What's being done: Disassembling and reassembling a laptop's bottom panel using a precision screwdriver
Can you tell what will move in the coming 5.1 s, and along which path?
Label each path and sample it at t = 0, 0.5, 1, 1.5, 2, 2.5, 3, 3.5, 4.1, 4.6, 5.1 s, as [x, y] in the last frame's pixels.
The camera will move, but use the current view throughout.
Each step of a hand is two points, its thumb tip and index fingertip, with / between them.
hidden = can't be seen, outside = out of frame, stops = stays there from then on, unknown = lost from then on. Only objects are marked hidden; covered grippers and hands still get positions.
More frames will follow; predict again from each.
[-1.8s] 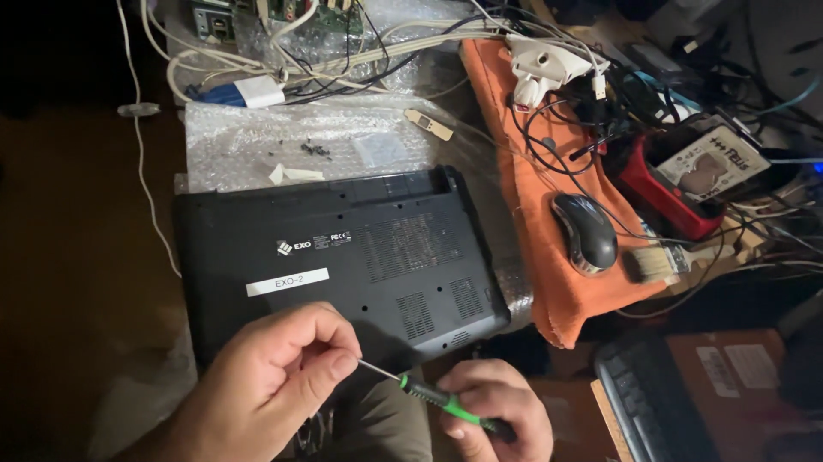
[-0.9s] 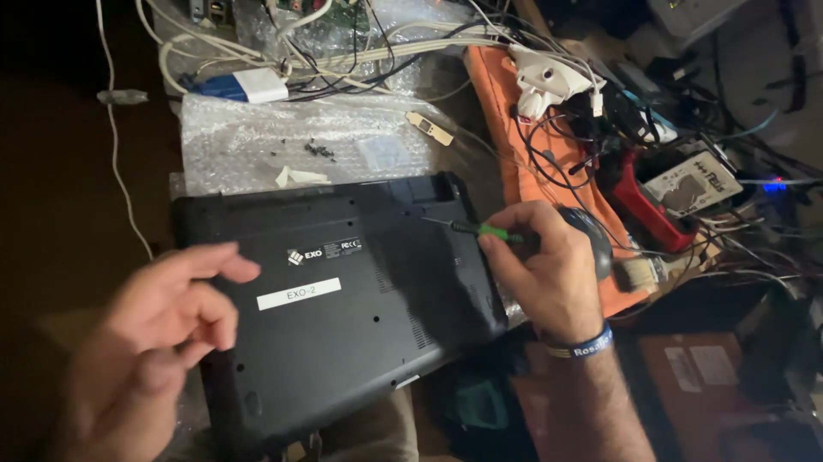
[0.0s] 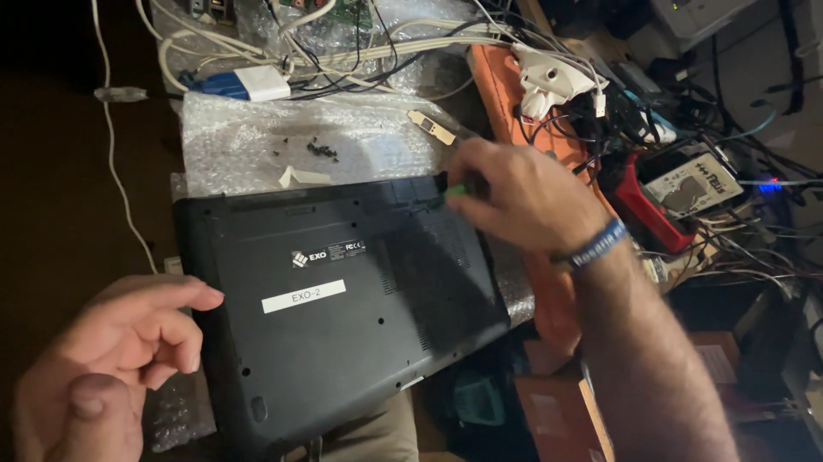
left hand: [86, 378]/[191, 293] [111, 359]/[207, 315] [110, 382]/[210, 325] [199, 324]/[228, 298] [302, 150]/[296, 156] [318, 155]/[321, 167] [325, 141]/[315, 158] [338, 152]/[323, 161] [326, 163]/[319, 162] [340, 158]/[347, 155] [329, 169]/[328, 169]
right hand: [454, 199]/[456, 182] [435, 193]/[452, 172] [436, 190]/[451, 179] [425, 189]/[454, 183] [437, 192]/[457, 183] [431, 204]/[454, 185] stops

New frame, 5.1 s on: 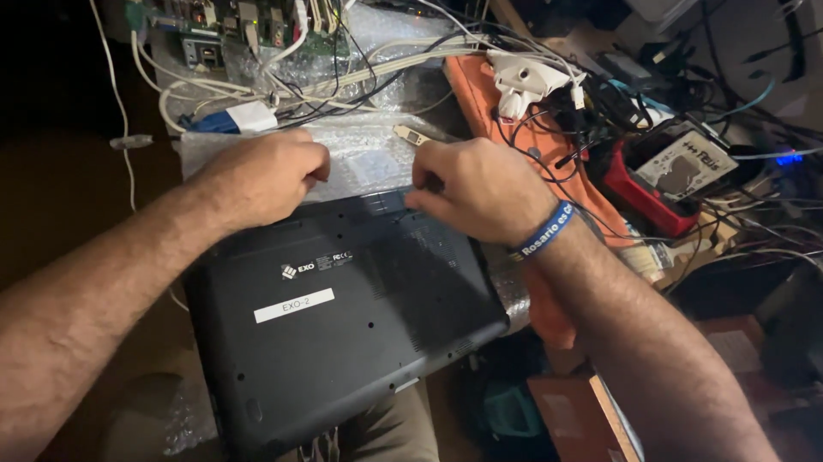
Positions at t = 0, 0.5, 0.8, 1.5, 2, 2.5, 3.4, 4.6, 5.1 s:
green and black precision screwdriver: [417, 190] [436, 190] [463, 183] [501, 174] [509, 195] [500, 196] [511, 191] [488, 208] [487, 222]
left hand: [317, 182]/[318, 182] [316, 197]/[315, 191] [310, 196]/[312, 194] [413, 210]/[388, 191] [190, 375]/[156, 358] [136, 377]/[132, 364] [105, 387]/[116, 375] [420, 243]/[416, 238] [418, 250]/[418, 241]
right hand: [407, 200]/[420, 180] [435, 185]/[450, 170] [470, 163]/[491, 157] [511, 158]/[533, 155] [513, 185]/[534, 179] [500, 190]/[520, 183] [499, 194]/[515, 184] [501, 196]/[523, 196] [500, 236]/[513, 209]

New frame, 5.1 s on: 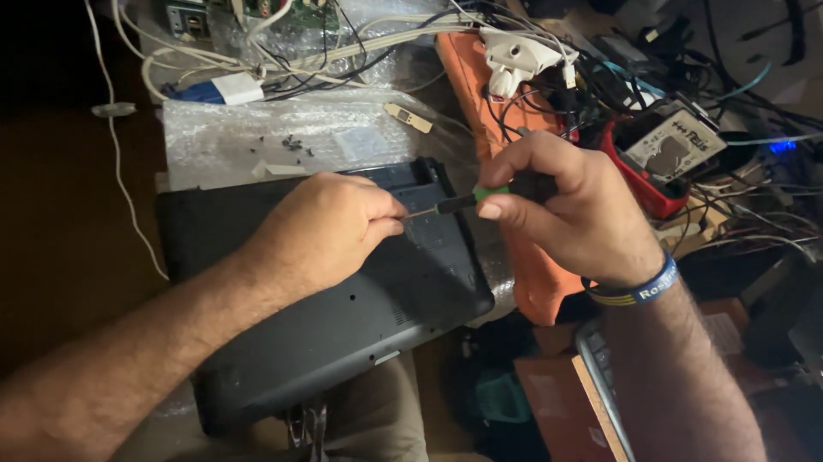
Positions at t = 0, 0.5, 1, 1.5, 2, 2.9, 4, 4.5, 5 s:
green and black precision screwdriver: [469, 199] [488, 192] [505, 181] [494, 180] [488, 181] [475, 180] stops
left hand: [402, 228]/[402, 219] [417, 213]/[427, 218] [311, 275]/[304, 216] [287, 313]/[284, 258] [287, 316]/[281, 257] [290, 309]/[285, 259] [304, 160]/[312, 161] [315, 158]/[319, 163] [325, 143]/[308, 148]
right hand: [480, 211]/[494, 185] [500, 197]/[520, 177] [502, 187]/[518, 174] [495, 185]/[507, 173] [486, 187]/[494, 176] [479, 187]/[484, 161] [457, 184]/[487, 171] [456, 184]/[483, 174] [460, 178]/[487, 172]

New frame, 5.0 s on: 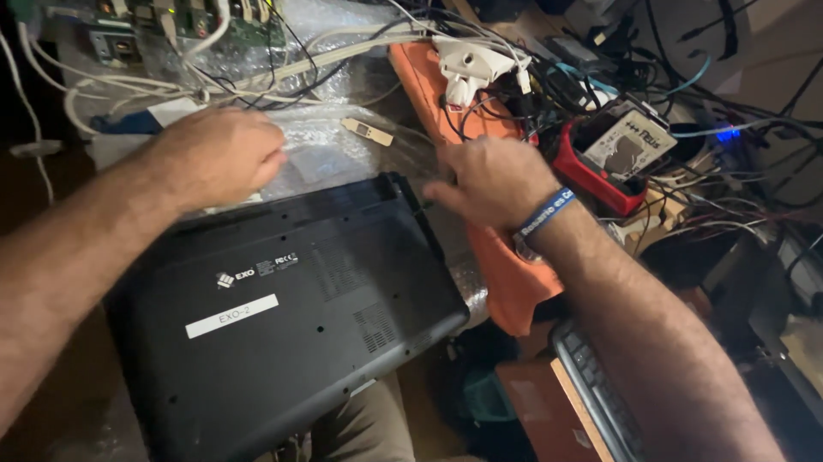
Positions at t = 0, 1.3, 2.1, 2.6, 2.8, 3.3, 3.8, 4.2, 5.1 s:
green and black precision screwdriver: [436, 193] [433, 193] [466, 187] [412, 445] [414, 430] [424, 439] [506, 377] [414, 420] outside
left hand: [281, 162]/[264, 168] [290, 282]/[282, 285] [286, 283]/[274, 289] [293, 449]/[301, 436] [293, 447]/[301, 434] [309, 444]/[324, 424] outside/[287, 357] [180, 456]/outside outside
right hand: [423, 188]/[451, 180] [425, 191]/[446, 173] [461, 199]/[493, 188] [454, 445]/[433, 436] [475, 425]/[443, 416] [443, 441]/[447, 422] [513, 395]/[527, 379] [426, 436]/[432, 412] outside/[299, 448]

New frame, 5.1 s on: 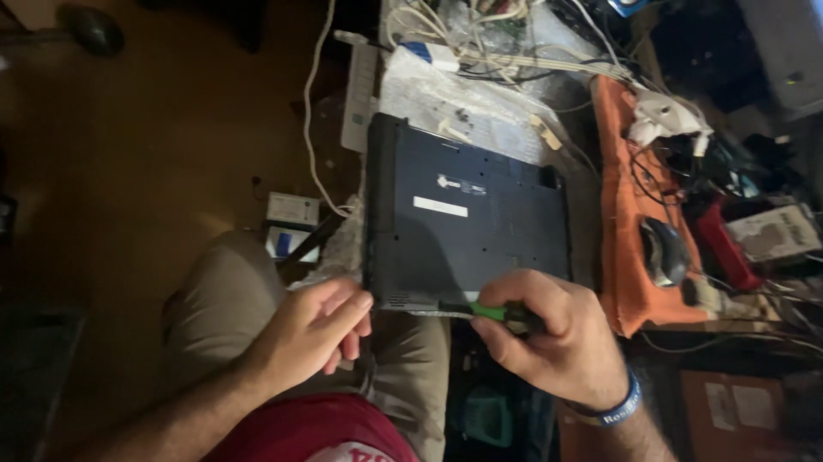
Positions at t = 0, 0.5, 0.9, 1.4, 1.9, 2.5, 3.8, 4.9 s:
green and black precision screwdriver: [469, 309] [568, 326] [555, 318] [546, 310] [535, 304] [533, 299] [532, 303] [540, 296]
left hand: [368, 299]/[360, 332] [455, 329]/[458, 338] [459, 317]/[464, 340] [464, 316]/[468, 337] [469, 314]/[474, 328] [465, 314]/[472, 328] [465, 306]/[476, 321] [466, 320]/[471, 343]
right hand: [481, 322]/[492, 304] [574, 337]/[585, 321] [557, 329]/[570, 315] [548, 320]/[560, 306] [534, 315]/[553, 302] [513, 304]/[557, 296] [506, 310]/[543, 290] [531, 308]/[558, 294]

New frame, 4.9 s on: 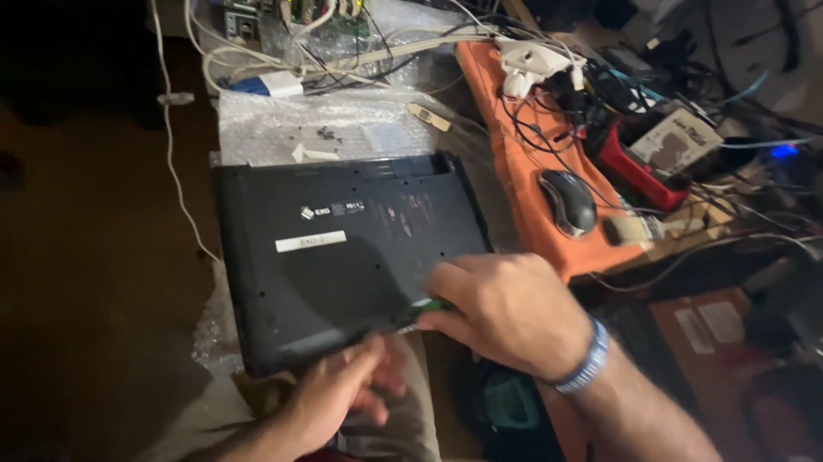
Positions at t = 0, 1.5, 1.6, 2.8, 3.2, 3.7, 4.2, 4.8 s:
green and black precision screwdriver: [427, 304] [516, 328] [519, 326] [530, 386] [528, 349] [501, 332] [486, 290] [488, 293]
left hand: [383, 346]/[401, 365] [355, 101]/[339, 116] [369, 124]/[351, 137] [460, 356]/[455, 360] [446, 401]/[443, 357] [439, 396]/[432, 389] [429, 317]/[448, 340] [423, 306]/[435, 324]
right hand: [420, 320]/[447, 294] [525, 341]/[535, 329] [529, 344]/[541, 331] [537, 403]/[541, 393] [530, 358]/[543, 354] [502, 343]/[515, 333] [482, 301]/[498, 281] [476, 301]/[500, 275]

